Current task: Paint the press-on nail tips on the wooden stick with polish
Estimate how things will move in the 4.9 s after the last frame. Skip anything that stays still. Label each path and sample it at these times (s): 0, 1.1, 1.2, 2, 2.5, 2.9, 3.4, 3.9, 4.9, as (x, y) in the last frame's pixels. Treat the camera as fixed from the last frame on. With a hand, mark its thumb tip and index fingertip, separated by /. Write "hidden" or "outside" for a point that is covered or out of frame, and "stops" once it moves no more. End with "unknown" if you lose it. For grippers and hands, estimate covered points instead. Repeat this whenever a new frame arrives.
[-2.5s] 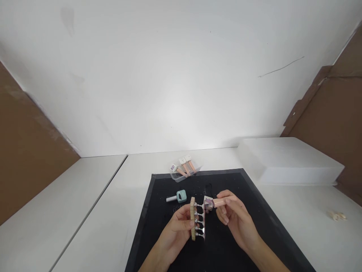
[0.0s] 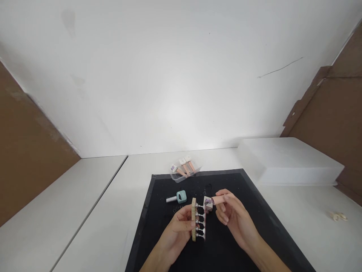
pink-handled nail polish brush: (220, 199) (219, 202) (220, 200) (218, 207) (219, 208) (219, 206) (220, 203) (220, 200) (219, 203)
right hand: (224, 193)/(218, 195) (223, 196)/(218, 198) (224, 194)/(218, 196) (222, 199)/(217, 204) (224, 200)/(218, 204) (224, 198)/(218, 201) (224, 197)/(218, 198) (224, 196)/(218, 196) (224, 197)/(218, 199)

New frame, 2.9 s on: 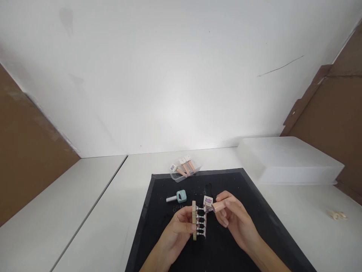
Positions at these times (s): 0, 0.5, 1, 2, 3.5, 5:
pink-handled nail polish brush: (219, 206) (220, 203) (220, 200) (219, 203) (221, 198) (221, 201)
right hand: (225, 198)/(218, 201) (224, 197)/(218, 198) (224, 196)/(218, 196) (224, 197)/(218, 199) (226, 193)/(220, 193) (225, 195)/(219, 197)

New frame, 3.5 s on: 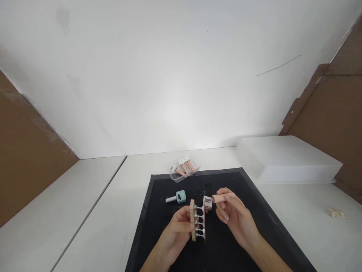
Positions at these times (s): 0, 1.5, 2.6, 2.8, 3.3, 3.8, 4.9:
right hand: (225, 192)/(220, 192) (224, 195)/(219, 197) (224, 194)/(219, 197) (224, 195)/(219, 197) (225, 194)/(219, 197) (224, 195)/(219, 197) (223, 198)/(217, 200)

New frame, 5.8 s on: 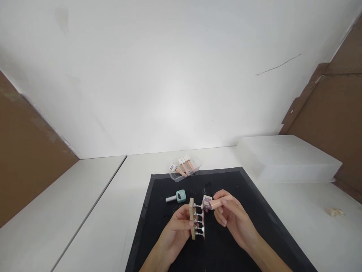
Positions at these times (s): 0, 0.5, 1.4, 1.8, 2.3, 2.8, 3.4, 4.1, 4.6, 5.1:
right hand: (222, 197)/(215, 200) (222, 197)/(216, 200) (223, 195)/(216, 197) (222, 194)/(217, 193) (222, 193)/(217, 192) (221, 197)/(216, 200) (221, 198)/(215, 200) (222, 197)/(215, 198) (223, 194)/(217, 194) (223, 197)/(216, 199)

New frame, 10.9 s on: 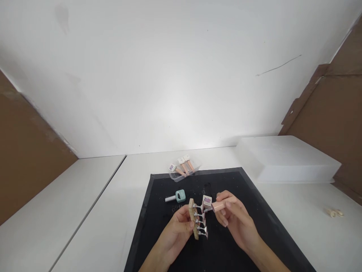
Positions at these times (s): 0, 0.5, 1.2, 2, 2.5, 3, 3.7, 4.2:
pink-handled nail polish brush: (220, 205) (221, 197) (220, 197) (215, 201) (220, 198) (216, 210) (220, 210) (223, 203)
left hand: (196, 225)/(197, 208) (196, 229)/(196, 210) (195, 224)/(197, 208) (191, 209)/(198, 205) (192, 210)/(197, 203) (194, 215)/(196, 200) (195, 219)/(196, 202) (195, 220)/(196, 205)
right hand: (225, 200)/(218, 201) (225, 194)/(220, 193) (224, 194)/(218, 193) (213, 203)/(209, 197) (218, 200)/(215, 194) (215, 213)/(208, 207) (220, 212)/(215, 204) (224, 203)/(218, 198)

